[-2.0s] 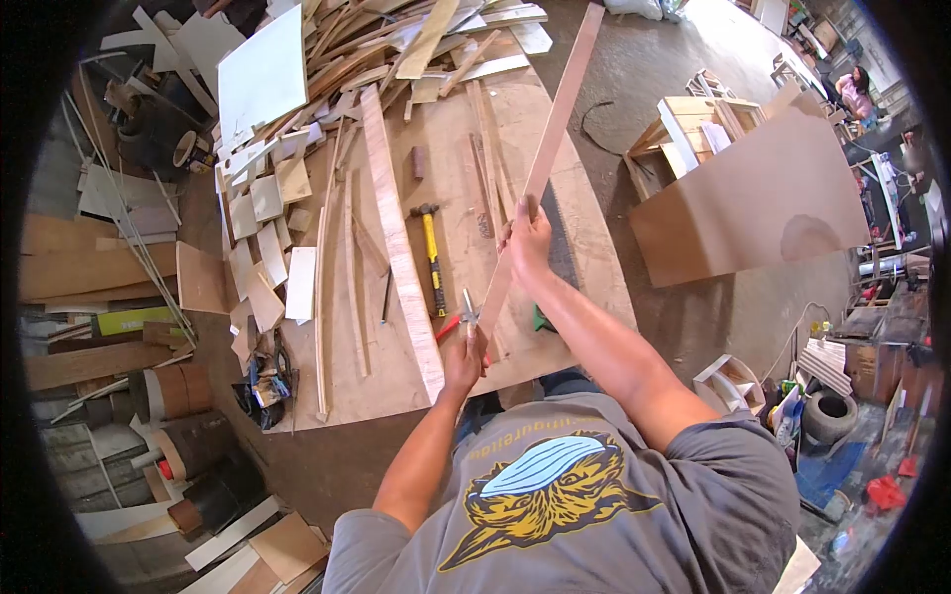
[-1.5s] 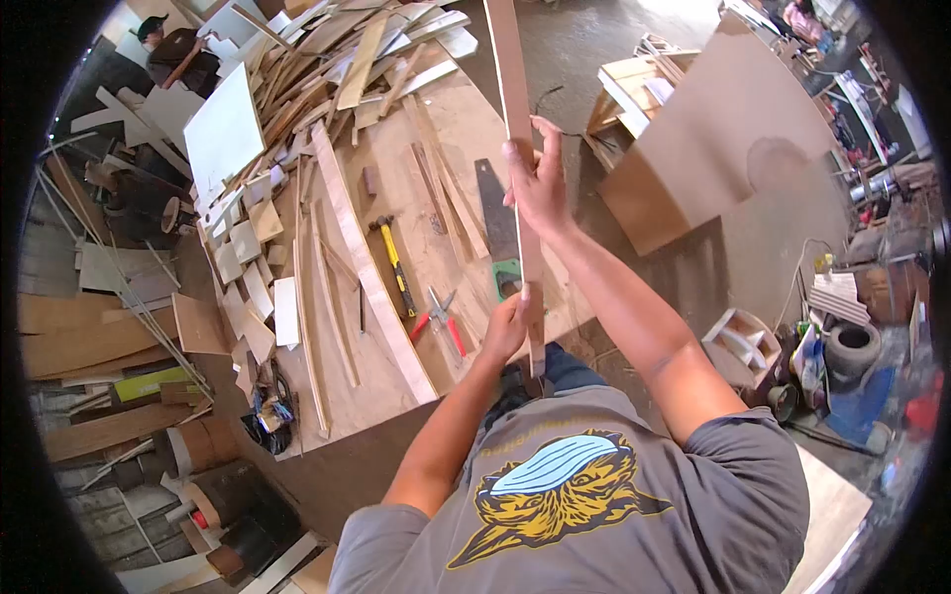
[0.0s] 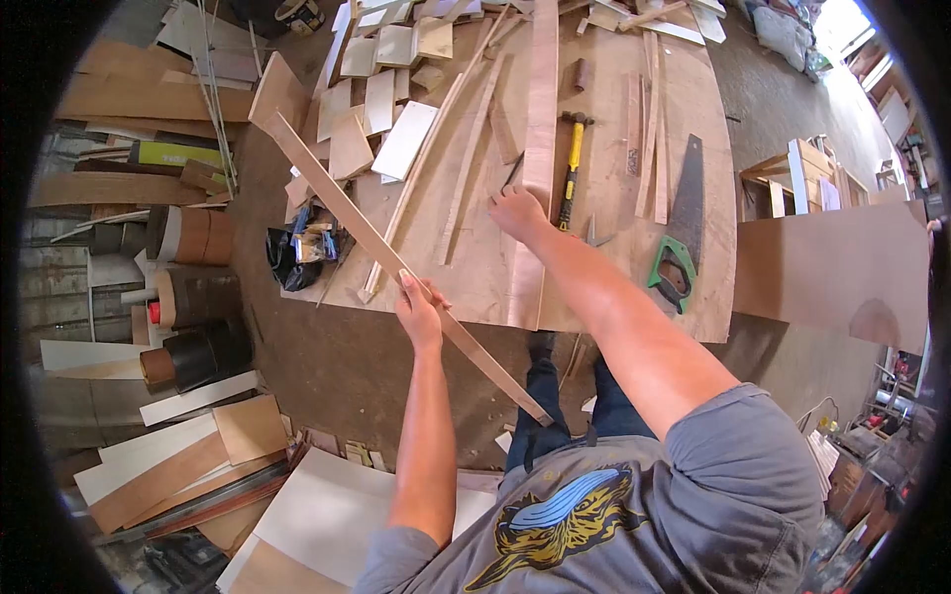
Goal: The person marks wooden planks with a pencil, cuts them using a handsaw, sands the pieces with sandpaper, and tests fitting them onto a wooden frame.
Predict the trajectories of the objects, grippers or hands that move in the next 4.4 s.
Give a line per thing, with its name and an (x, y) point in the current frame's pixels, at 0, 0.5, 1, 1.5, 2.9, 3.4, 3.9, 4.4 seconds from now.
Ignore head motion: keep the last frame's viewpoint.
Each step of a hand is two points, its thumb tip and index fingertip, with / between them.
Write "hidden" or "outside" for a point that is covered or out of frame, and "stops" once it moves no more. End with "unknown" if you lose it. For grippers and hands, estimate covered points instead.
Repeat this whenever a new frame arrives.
long wooden strip: (398, 270) (457, 267) (761, 352) (823, 438) (874, 335) (880, 309) (879, 300) (881, 282)
black pencil with blue end: (511, 174) (502, 189) (823, 346) (853, 451) (901, 334) (908, 302) (905, 286) (890, 255)
left hand: (404, 275)/(425, 282) (455, 286)/(466, 309) (695, 376)/(673, 391) (807, 432)/(786, 438) (874, 343)/(863, 356) (883, 320)/(874, 334) (882, 313)/(875, 328) (885, 287)/(878, 299)
right hand: (500, 213)/(499, 205) (508, 201)/(505, 188) (823, 330)/(818, 333) (856, 444)/(849, 443) (900, 332)/(895, 334) (909, 293)/(905, 299) (903, 282)/(900, 285) (889, 250)/(886, 246)

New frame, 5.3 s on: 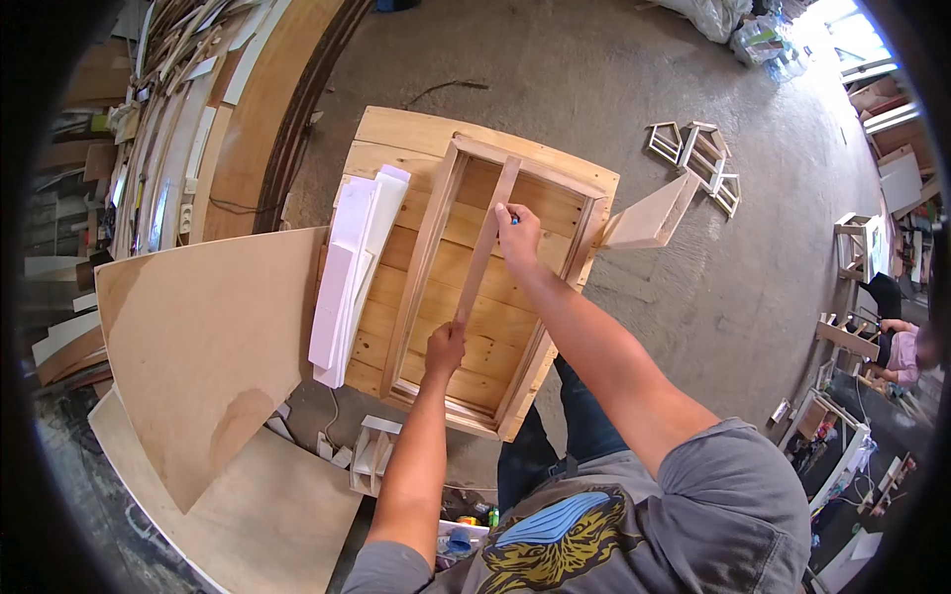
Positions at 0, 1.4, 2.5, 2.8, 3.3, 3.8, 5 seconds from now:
long wooden strip: (471, 290) (464, 285) (446, 336) (442, 350) (437, 366) (428, 381) (424, 383)
black pencil with blue end: (514, 220) (513, 197) (514, 192) (514, 191) (478, 332) (472, 306) (425, 419)
left hand: (459, 316)/(462, 340) (455, 309)/(456, 334) (407, 419)/(400, 421) (411, 422)/(409, 428) stops
right hand: (498, 205)/(500, 209) (503, 193)/(507, 209) (500, 193)/(509, 207) (499, 192)/(509, 205) (448, 314)/(463, 322) (451, 313)/(469, 312) (409, 426)/(411, 422)

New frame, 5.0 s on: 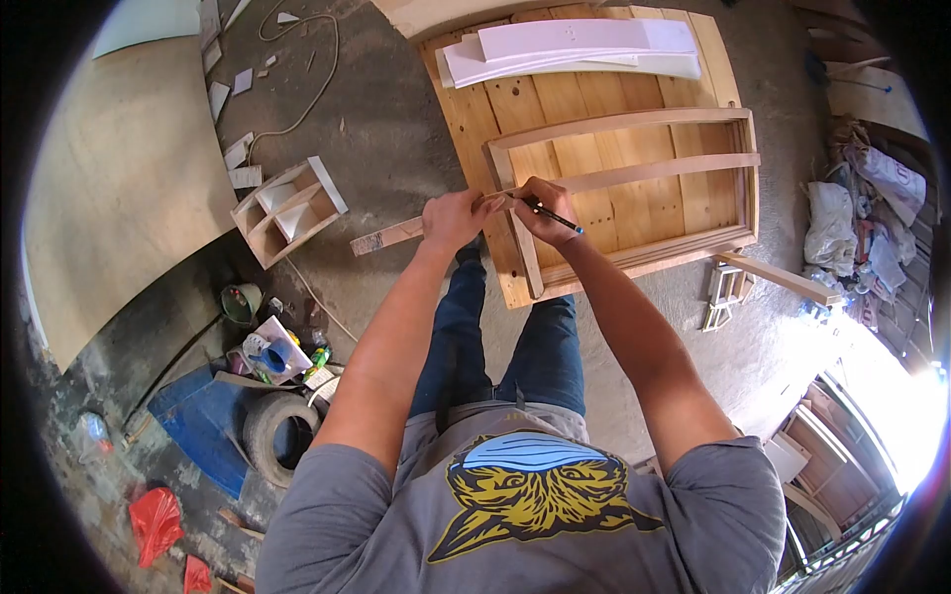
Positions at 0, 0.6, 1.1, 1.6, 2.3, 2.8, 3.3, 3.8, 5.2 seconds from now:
long wooden strip: (565, 184) (565, 186) (566, 185) (568, 185) (537, 243) (453, 351) (104, 349) hidden hidden
black pencil with blue end: (551, 214) (553, 207) (555, 206) (556, 205) (572, 265) (493, 388) (161, 382) (65, 283) hidden
left hand: (494, 204)/(478, 203) (494, 203)/(478, 205) (495, 204)/(477, 204) (492, 204)/(478, 205) (473, 248)/(446, 249) (343, 367)/(318, 346) (104, 366)/(101, 331) unknown
right hand: (518, 201)/(524, 200) (520, 200)/(524, 198) (520, 199)/(524, 198) (520, 199)/(526, 198) (552, 234)/(555, 211) (472, 344)/(476, 338) (120, 358)/(119, 350) (44, 258)/(48, 251) unknown

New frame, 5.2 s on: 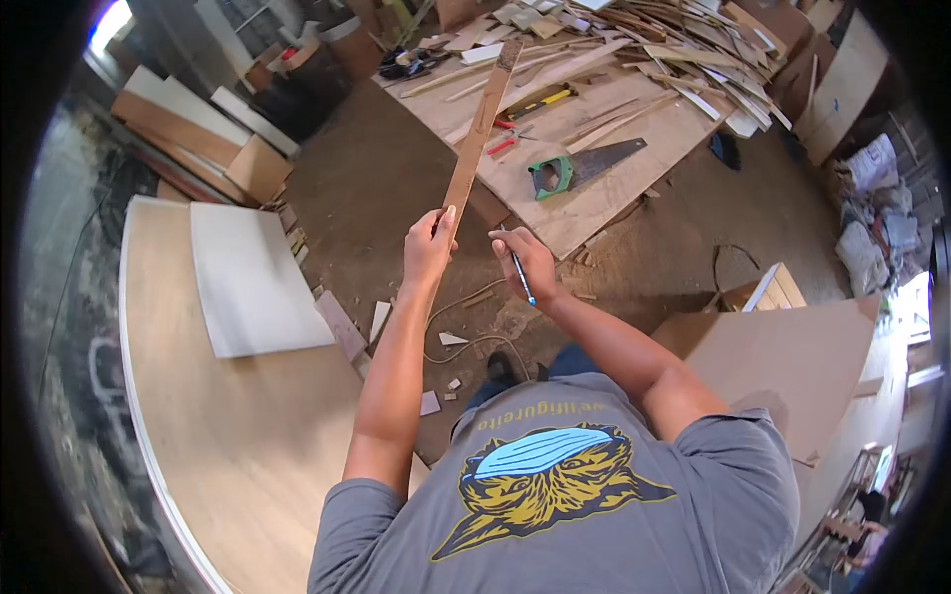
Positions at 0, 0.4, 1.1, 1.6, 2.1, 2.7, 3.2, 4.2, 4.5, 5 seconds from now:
long wooden strip: (450, 211) (484, 153) (505, 156) (489, 133) (483, 118) (491, 116) (515, 114) (580, 184) (583, 186) (599, 199)
black pencil with blue end: (519, 272) (539, 223) (541, 200) (566, 163) (548, 111) (553, 120) (557, 128) stops
handsaw with green handle: (582, 166) (582, 166) (582, 166) (573, 128) (575, 116) (571, 120) (591, 123) (643, 282) (625, 292) (624, 319)
left hand: (451, 210)/(453, 218) (482, 152)/(482, 163) (500, 152)/(496, 160) (489, 127)/(483, 140) (480, 115)/(479, 124) (489, 113)/(489, 122) (517, 109)/(518, 116) (596, 190)/(597, 191) (594, 193)/(600, 191) (609, 209)/(614, 207)
right hand: (497, 245)/(495, 232) (535, 206)/(544, 199) (553, 174)/(552, 165) (566, 146)/(569, 142) (549, 105)/(554, 100) (533, 149)/(548, 140) (557, 144)/(568, 137) (630, 293)/(631, 300) (619, 301)/(612, 309) (615, 329)/(607, 333)

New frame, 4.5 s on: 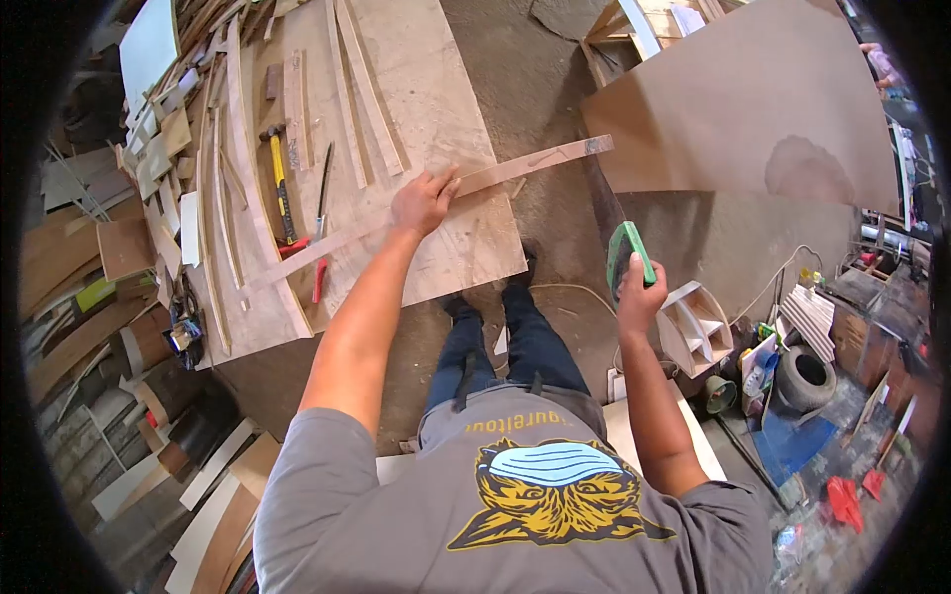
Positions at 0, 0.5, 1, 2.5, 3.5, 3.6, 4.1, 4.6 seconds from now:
long wooden strip: (438, 196) (469, 183) (467, 185) (446, 201) stops
handsaw with green handle: (614, 223) (645, 247) (651, 245) (535, 247) (511, 200) (527, 227) (515, 186) (525, 219)
left hand: (458, 186)/(455, 172) (492, 177)/(490, 166) (490, 179)/(488, 169) (478, 143)/(452, 124) stops
right hand: (637, 256)/(634, 263) (667, 285)/(662, 292) (659, 297)/(658, 303) (548, 308)/(560, 303) (526, 269)/(538, 265) (537, 284)/(547, 282) (526, 244)/(534, 240) (534, 267)/(543, 264)

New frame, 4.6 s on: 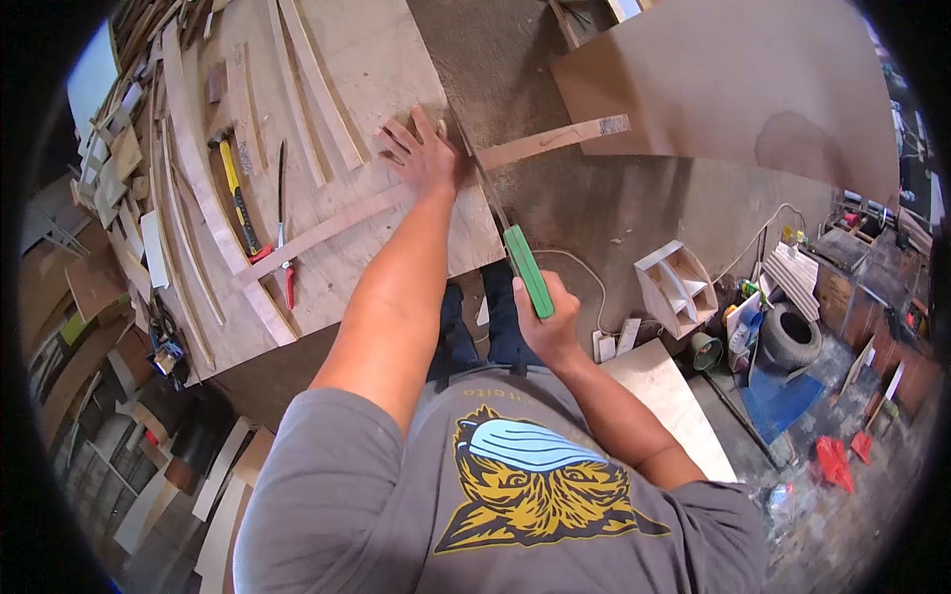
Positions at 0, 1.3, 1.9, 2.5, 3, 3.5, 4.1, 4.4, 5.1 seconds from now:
long wooden strip: (407, 190) hidden (355, 215) (354, 220) (297, 277) (279, 390) (271, 369) (357, 324) (539, 207)
handsaw with green handle: (501, 215) (498, 201) (511, 225) (520, 226) (463, 167) (328, 200) (299, 203) (313, 213) (313, 213)
right hand: (515, 270)/(523, 266) (511, 262)/(520, 268) (528, 295)/(536, 300) (538, 288)/(552, 281) (515, 331)/(526, 290) (371, 335)/(359, 305) (310, 292)/(311, 266) (407, 194)/(405, 201) (577, 163)/(580, 168)

